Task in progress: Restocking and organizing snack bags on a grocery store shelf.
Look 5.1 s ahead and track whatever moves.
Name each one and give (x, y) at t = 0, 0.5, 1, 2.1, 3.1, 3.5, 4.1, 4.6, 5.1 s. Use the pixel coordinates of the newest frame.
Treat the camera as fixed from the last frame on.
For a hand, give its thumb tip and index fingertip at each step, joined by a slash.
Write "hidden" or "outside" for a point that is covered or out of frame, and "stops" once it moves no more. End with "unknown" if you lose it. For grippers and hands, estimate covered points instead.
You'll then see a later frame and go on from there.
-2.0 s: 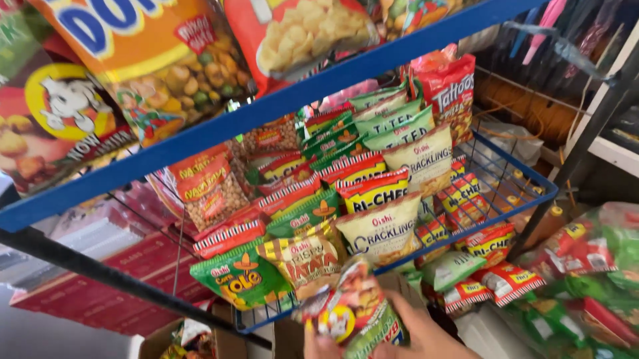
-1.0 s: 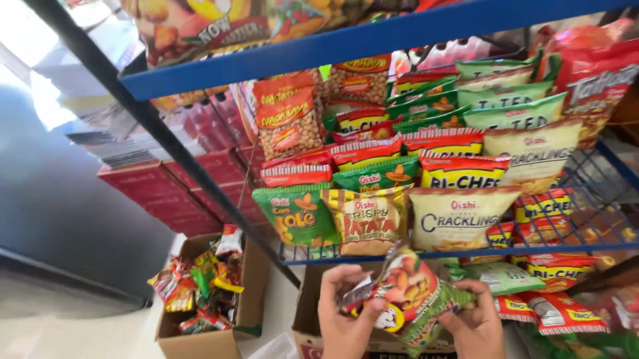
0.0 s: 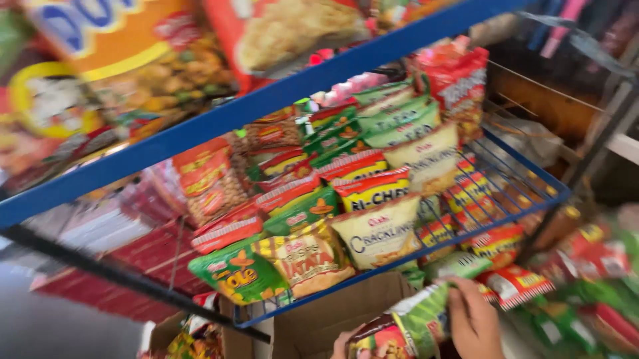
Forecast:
green Boy Bawang Cornick snack bag: (404, 329) (430, 315) (408, 329) (394, 326) (426, 288) (465, 242) outside outside outside
right hand: (460, 295)/(451, 284) (469, 295)/(458, 290) (424, 300)/(432, 299) (420, 303)/(405, 286) (454, 289)/(435, 268) (517, 246)/(513, 207) outside outside outside

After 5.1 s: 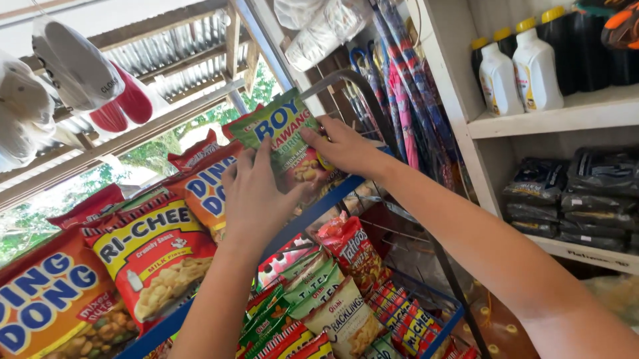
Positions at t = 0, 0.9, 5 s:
left hand: (308, 186)/(263, 137) (295, 151)/(262, 124) outside
right hand: (304, 132)/(309, 129) (316, 126)/(307, 113) outside

